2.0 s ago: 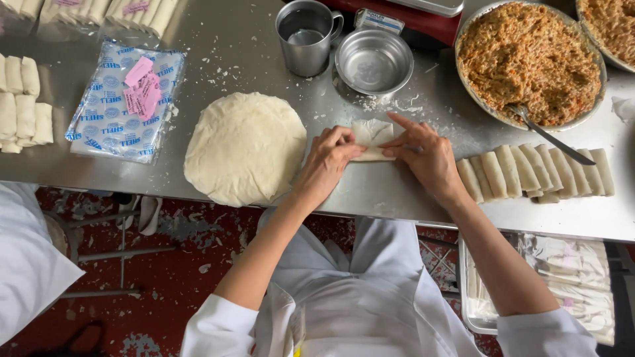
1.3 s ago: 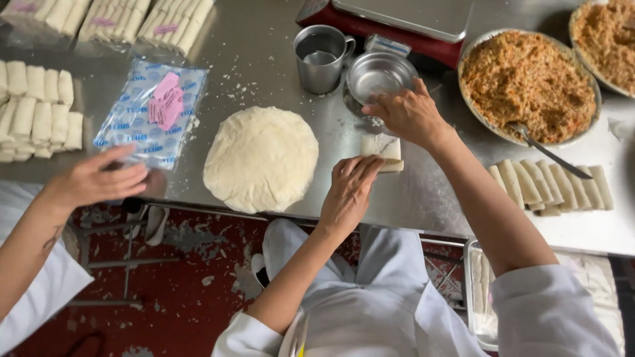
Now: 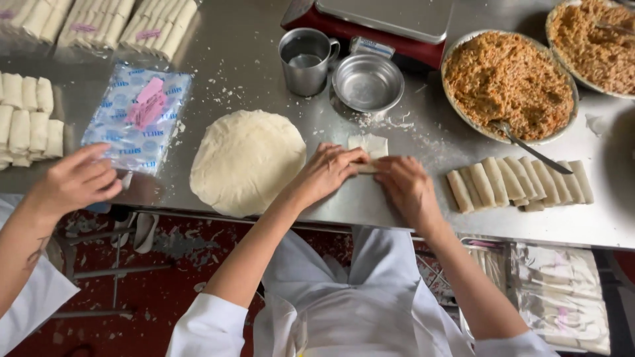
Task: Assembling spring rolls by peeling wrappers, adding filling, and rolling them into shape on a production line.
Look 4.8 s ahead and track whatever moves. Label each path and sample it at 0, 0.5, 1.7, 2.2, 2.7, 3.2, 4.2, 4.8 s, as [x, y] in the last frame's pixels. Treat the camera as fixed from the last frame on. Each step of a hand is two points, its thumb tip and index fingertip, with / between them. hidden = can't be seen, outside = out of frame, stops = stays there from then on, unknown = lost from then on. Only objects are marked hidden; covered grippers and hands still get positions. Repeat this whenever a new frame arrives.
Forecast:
rolled spring roll: [367, 162] [374, 154] [403, 211] [465, 211] [506, 178] [473, 171] hidden hidden
thin round wrapper: hidden hidden hidden hidden hidden hidden [221, 183] [243, 178]
left hand: [361, 171]/[366, 162] [359, 157]/[364, 153] [372, 224]/[392, 198] [425, 219]/[438, 186] [435, 209]/[433, 157] [325, 226]/[327, 199] [205, 208]/[209, 174] [206, 210]/[218, 187]
right hand: [376, 173]/[376, 169] [379, 158]/[382, 151] [395, 221]/[394, 198] [448, 220]/[448, 200] [470, 195]/[484, 175] [478, 178]/[478, 175] [236, 164]/[222, 150] [314, 180]/[286, 180]

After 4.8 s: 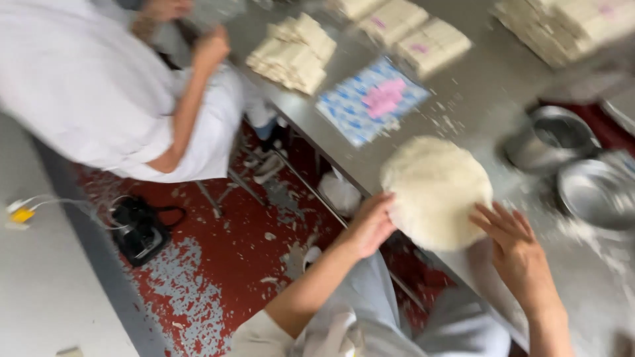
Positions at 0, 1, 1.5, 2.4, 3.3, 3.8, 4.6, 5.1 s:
thin round wrapper: [439, 195] [453, 190] [438, 202] [444, 208] [462, 191] outside [457, 200] [460, 203]
left hand: [400, 198]/[410, 187] [445, 171]/[462, 169] [395, 218]/[398, 207] [409, 206]/[407, 205] [408, 165]/[417, 152] [458, 205]/[457, 163] [409, 216]/[409, 208] [428, 220]/[428, 218]
right hand: [497, 240]/[472, 222] [470, 194]/[470, 175] [422, 242]/[417, 221] [462, 198]/[454, 205] [482, 175]/[471, 172] outside [414, 231]/[419, 229] [426, 233]/[429, 225]

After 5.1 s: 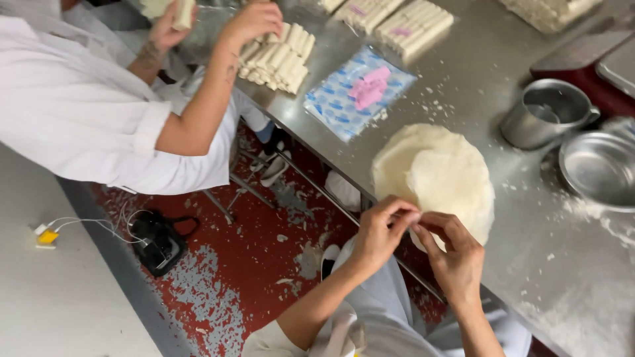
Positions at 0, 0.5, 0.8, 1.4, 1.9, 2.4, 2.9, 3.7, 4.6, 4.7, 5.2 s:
thin round wrapper: [449, 193] [451, 187] [456, 188] [451, 192] [457, 194] [454, 194] [533, 241] [521, 266] [559, 251] [539, 216] [500, 160]
thin round wrapper: hidden hidden hidden hidden hidden hidden hidden [482, 268] [462, 214] [447, 189] [418, 179]
left hand: [418, 214]/[418, 211] [423, 213]/[426, 213] [427, 208]/[431, 207] [415, 215]/[412, 210] [426, 216]/[416, 222] [468, 226]/[500, 207] [478, 237]/[496, 203] [482, 250]/[492, 232] [450, 178]/[449, 179] [439, 155]/[431, 150] [445, 173]/[449, 145]
right hand: [417, 227]/[420, 219] [427, 223]/[429, 221] [438, 217]/[435, 221] [460, 213]/[454, 217] [447, 222]/[454, 217] [465, 236]/[472, 237] [498, 251]/[498, 234] [518, 272]/[518, 264] [628, 238]/[633, 288] [605, 199]/[605, 238] [553, 127]/[540, 122]

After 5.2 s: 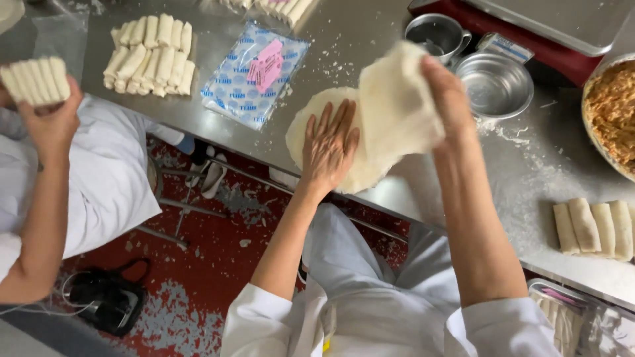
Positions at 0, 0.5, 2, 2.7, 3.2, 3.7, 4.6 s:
thin round wrapper: [399, 104] [437, 177] [449, 190] [455, 187] [444, 192] [439, 210] [396, 123]
thin round wrapper: [337, 144] [347, 135] [347, 135] [347, 135] [347, 135] [347, 135] hidden
thin round wrapper: hidden hidden hidden hidden [409, 215] [410, 218] [331, 133]
left hand: [357, 131]/[353, 102] [380, 195]/[399, 183] [400, 213]/[405, 205] [415, 214]/[419, 208] [412, 211]/[403, 193] [393, 198]/[398, 189] [359, 127]/[357, 98]
right hand: [431, 59]/[422, 57] [442, 217]/[431, 190] [454, 230]/[444, 222] [427, 214]/[424, 215] [434, 218]/[431, 215] [477, 204]/[469, 201] [412, 83]/[429, 108]

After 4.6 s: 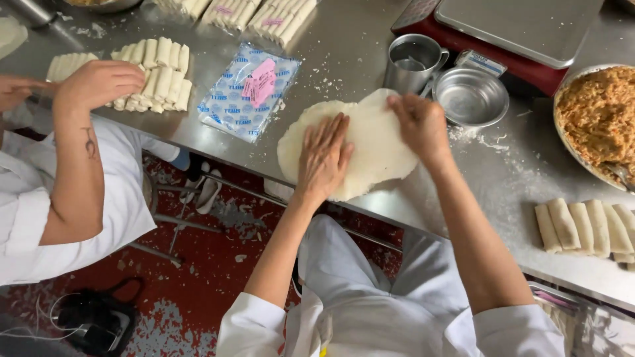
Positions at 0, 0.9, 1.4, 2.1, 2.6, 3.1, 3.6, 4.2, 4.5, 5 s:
thin round wrapper: [382, 139] [446, 194] [444, 191] [445, 197] [440, 202] stops
thin round wrapper: [322, 151] [339, 152] stops
metal fork: [622, 176] [622, 176] [622, 176] [622, 176] [622, 176] [622, 176] outside [632, 164] [617, 168] outside
left hand: [348, 143]/[345, 117] [437, 157]/[443, 153] [485, 195]/[463, 163] [428, 247]/[453, 208] [419, 228]/[447, 213] [418, 238]/[446, 219] [427, 236]/[438, 190] [423, 236]/[450, 195] [433, 233]/[450, 196] [441, 229]/[450, 196]
right hand: [393, 103]/[410, 124] [493, 177]/[495, 168] [481, 178]/[469, 173] [446, 123]/[458, 115] [441, 193]/[447, 157] [419, 177]/[413, 153] outside outside outside/[628, 174] outside

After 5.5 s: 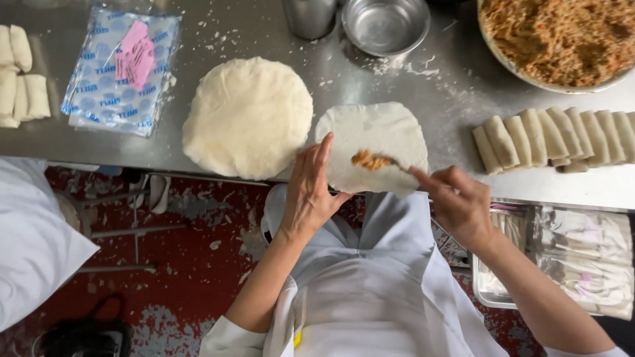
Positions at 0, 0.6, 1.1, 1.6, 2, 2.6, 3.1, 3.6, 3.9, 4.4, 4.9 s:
thin round wrapper: [371, 146] [371, 146] [371, 146] [372, 135] [370, 136] [368, 134] [380, 125] [383, 128] [369, 126] stops
metal fork: [405, 170] [435, 164] [585, 63] [572, 89] stops
left hand: [359, 186]/[330, 133] [374, 187]/[361, 139] [361, 185]/[363, 169] [357, 141]/[360, 121] [356, 172]/[353, 144] [327, 158]/[332, 155] [356, 158]/[358, 155] [363, 159]/[374, 145] [360, 166]/[375, 146] [360, 168]/[373, 142] [360, 169]/[369, 144]
right hand: [433, 181]/[419, 171] [467, 180]/[450, 159] [626, 96]/[600, 85] [400, 138]/[396, 123] [386, 175]/[377, 148] [409, 146]/[398, 133] [360, 150]/[354, 118] [406, 156]/[393, 146] [389, 152]/[379, 138] [389, 117]/[373, 116] [356, 69]/[372, 42]

